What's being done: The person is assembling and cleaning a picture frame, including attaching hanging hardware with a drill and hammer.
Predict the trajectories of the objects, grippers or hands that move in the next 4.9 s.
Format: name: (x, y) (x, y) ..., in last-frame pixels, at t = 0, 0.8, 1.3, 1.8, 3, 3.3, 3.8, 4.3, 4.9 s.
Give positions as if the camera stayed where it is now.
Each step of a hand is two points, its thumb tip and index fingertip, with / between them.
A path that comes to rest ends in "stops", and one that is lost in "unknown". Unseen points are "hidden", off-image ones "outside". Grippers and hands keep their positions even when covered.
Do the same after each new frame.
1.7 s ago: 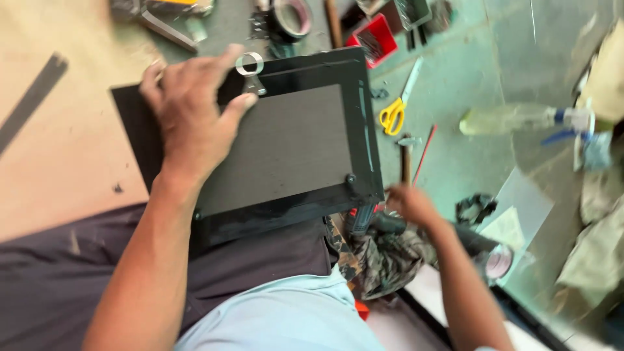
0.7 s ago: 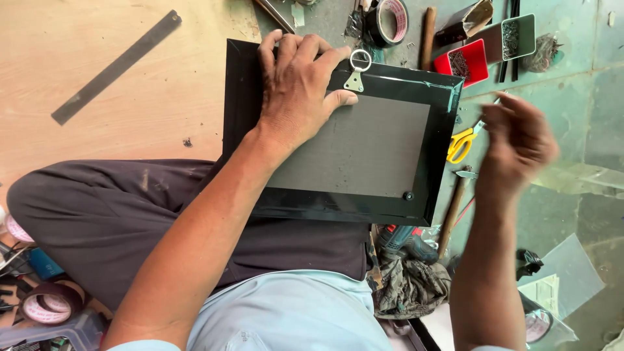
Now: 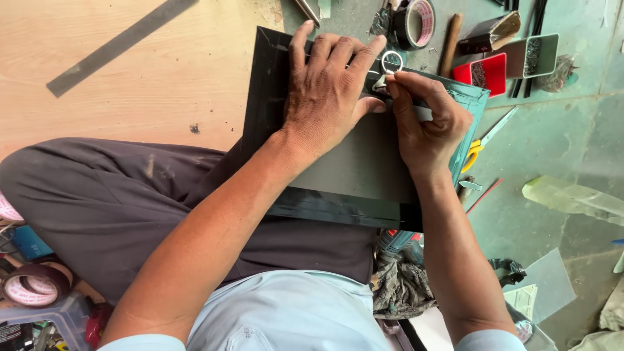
black picture frame: (359, 135) (356, 131) (357, 135) (354, 135) (358, 133) (362, 139) (364, 143) (368, 138) (379, 138)
small wooden-handled hammer: (464, 195) (464, 195) (464, 195) (458, 200) (605, 161) (515, 188) (478, 210) stops
metal ring hanger: (387, 72) (389, 70) (392, 70) (388, 68) (393, 64) (394, 72) (398, 74) (403, 63) (402, 63)
left hand: (380, 107)/(379, 35) (378, 89)/(381, 74) (385, 85)/(385, 81) (384, 84)/(380, 81) (376, 77)/(377, 79) (382, 85)/(383, 71) (386, 87)/(384, 84) (388, 84)/(385, 75) (385, 109)/(377, 45)
right hand: (393, 86)/(399, 74) (391, 91)/(391, 73) (504, 129)/(539, 114) (450, 215)/(468, 209) (556, 168)/(581, 148) (491, 204)/(508, 201) (493, 196)/(514, 186) (399, 84)/(410, 71) (453, 155)/(456, 153)

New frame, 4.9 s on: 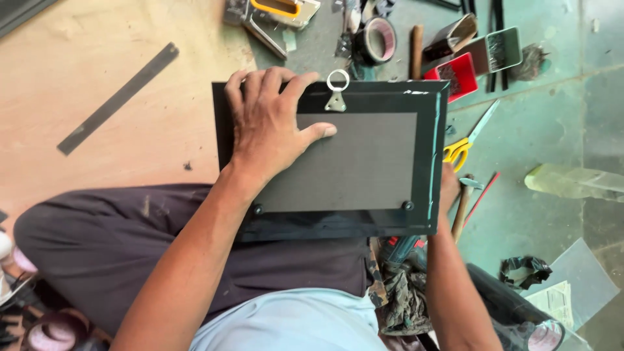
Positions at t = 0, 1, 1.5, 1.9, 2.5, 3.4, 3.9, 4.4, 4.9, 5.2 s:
black picture frame: (330, 160) (337, 155) (332, 144) (325, 140) (321, 140) (324, 123) (314, 135) (315, 138) (315, 135) (311, 135)
metal ring hanger: (336, 91) (337, 90) (342, 79) (336, 76) (332, 76) (327, 62) (329, 68) (328, 74) stops
left hand: (331, 133)/(311, 78) (334, 126)/(315, 77) (339, 123)/(337, 58) (334, 118)/(339, 74) (332, 115)/(336, 75) (326, 107)/(329, 61) (327, 110)/(328, 66) (326, 114)/(329, 73) (326, 110)/(328, 71) (322, 110)/(324, 68)
right hand: (428, 164)/(431, 162) (449, 50)/(462, 37) (456, 42)/(454, 39) (478, 21)/(478, 20) (437, 51)/(441, 52) (434, 134)/(438, 132) (414, 167)/(419, 166) (426, 166)/(427, 162) (435, 95)/(433, 85) (342, 79)/(341, 79)

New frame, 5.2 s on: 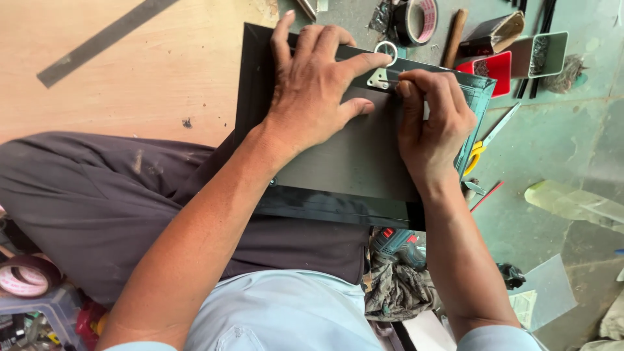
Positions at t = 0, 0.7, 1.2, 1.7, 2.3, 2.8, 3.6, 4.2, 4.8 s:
black picture frame: (357, 135) (354, 130) (346, 133) (349, 128) (349, 135) (347, 149) (335, 101) (355, 94) (360, 87)
small wooden-handled hammer: (469, 193) (469, 193) (469, 193) (463, 203) (592, 159) (455, 126) (448, 209) stops
metal ring hanger: (382, 65) (381, 66) (377, 61) (379, 59) (377, 67) (378, 81) (365, 23) (398, 17) (394, 8)
left hand: (370, 106)/(386, 59) (377, 93)/(377, 71) (361, 79)/(365, 80) (373, 80)/(371, 78) (377, 84)/(372, 81) (375, 83)/(374, 81) (417, 127)/(427, 131) (385, 104)/outside (380, 100)/outside
right hand: (409, 77)/(410, 76) (388, 83)/(390, 59) (439, 100)/(443, 80) (450, 217)/(468, 211) (527, 177)/(542, 158) (489, 176)/(477, 152) (475, 179)/(464, 177) (455, 136)/(454, 142) (481, 90)/(485, 91)

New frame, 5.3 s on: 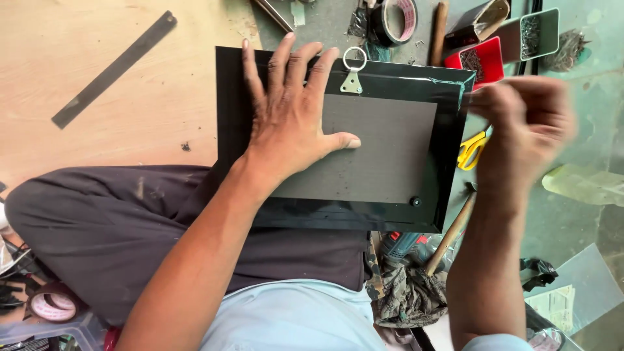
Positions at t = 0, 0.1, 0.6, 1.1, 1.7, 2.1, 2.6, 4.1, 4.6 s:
black picture frame: (339, 144) (340, 147) (323, 145) (321, 145) (323, 144) (321, 143) (314, 141) stops
metal ring hanger: (353, 70) (352, 73) (341, 70) (337, 75) (340, 74) (337, 74) (334, 74) (336, 70) (331, 73)
left hand: (357, 148)/(330, 49) (357, 149)/(331, 52) (347, 147)/(332, 54) (346, 147)/(332, 54) (350, 148)/(313, 37) (346, 147)/(303, 40) (345, 146)/(343, 65) (346, 148)/(325, 52) (345, 146)/(321, 52)
right hand: (492, 86)/(498, 92) (426, 92)/(430, 95) (339, 96)/(340, 85) (353, 97)/(356, 76) (423, 123)/(423, 115) (320, 71)/(329, 60) (381, 97)/(387, 98) (332, 96)/(333, 89) (424, 99)/(420, 92)

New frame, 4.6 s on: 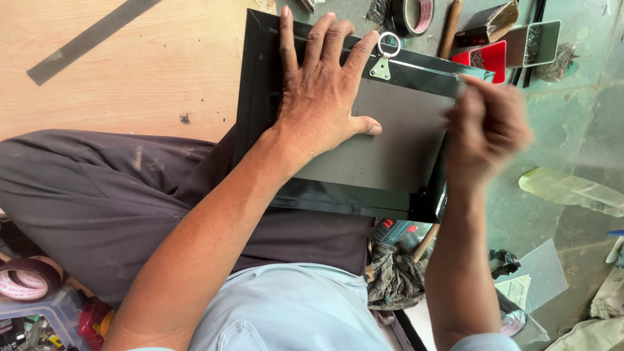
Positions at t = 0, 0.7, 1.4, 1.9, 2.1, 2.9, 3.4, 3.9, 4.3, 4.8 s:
black picture frame: (359, 123) (354, 120) (348, 127) (351, 128) (355, 122) (350, 124) (333, 135) (330, 128) (331, 127) (336, 126)
small wooden-handled hammer: (425, 242) (459, 200) (410, 105) (536, 120) (577, 136) (433, 226) stops
cordless drill: (392, 232) (392, 232) (392, 232) (392, 232) (392, 232) (407, 237) (594, 181) (474, 107) (480, 95) (487, 91)
metal ring hanger: (385, 56) (387, 51) (375, 55) (376, 59) (383, 50) (385, 54) (381, 78) (386, 71) stops
left hand: (378, 132)/(372, 33) (378, 130)/(373, 30) (368, 131)/(366, 36) (368, 125)/(366, 31) (372, 122)/(373, 26) (372, 113)/(379, 37) (366, 116)/(378, 61) (371, 109)/(377, 75) (374, 108)/(376, 79) (379, 108)/(379, 82)
right hand: (468, 91)/(465, 84) (445, 210)/(464, 206) (434, 156)/(437, 122) (497, 165)/(501, 135) (531, 168)/(539, 161) (407, 238)/(420, 222) (541, 202)/(552, 180) (473, 148)/(478, 120) (480, 142)/(484, 117) (495, 139)/(490, 115)

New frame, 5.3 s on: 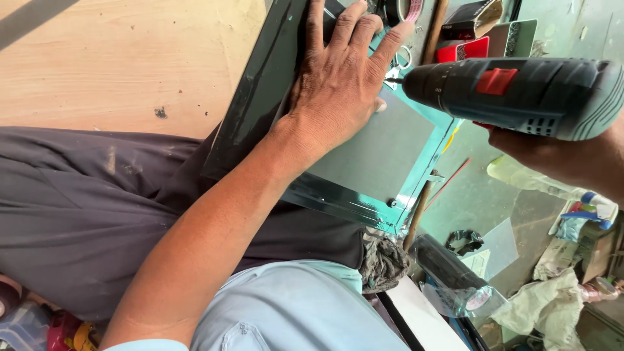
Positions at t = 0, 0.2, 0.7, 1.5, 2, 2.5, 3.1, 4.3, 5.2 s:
black picture frame: (336, 119) (336, 121) (346, 116) (385, 162) (589, 127) (586, 131) (586, 122) (361, 135) (340, 135)
cordless drill: (512, 96) (512, 97) (529, 97) (423, 237) hidden hidden hidden hidden hidden
gray crumpled rag: (383, 261) (383, 261) (383, 261) (383, 261) (383, 261) (383, 261) (383, 261) (390, 277) (293, 242)
metal ring hanger: (398, 66) (399, 68) (404, 63) (427, 93) outside outside hidden hidden hidden
left hand: (381, 96)/(408, 22) (381, 98)/(412, 16) (387, 100)/(416, 16) (440, 82)/(429, 73) unknown
right hand: (492, 140)/(490, 102) (494, 139)/(490, 101) (492, 137)/(491, 94) (401, 234)/(416, 223) (544, 181)/(597, 142) (571, 208)/(611, 141) (496, 193)/(516, 159) (390, 300)/(390, 291) (259, 248)/(246, 222)

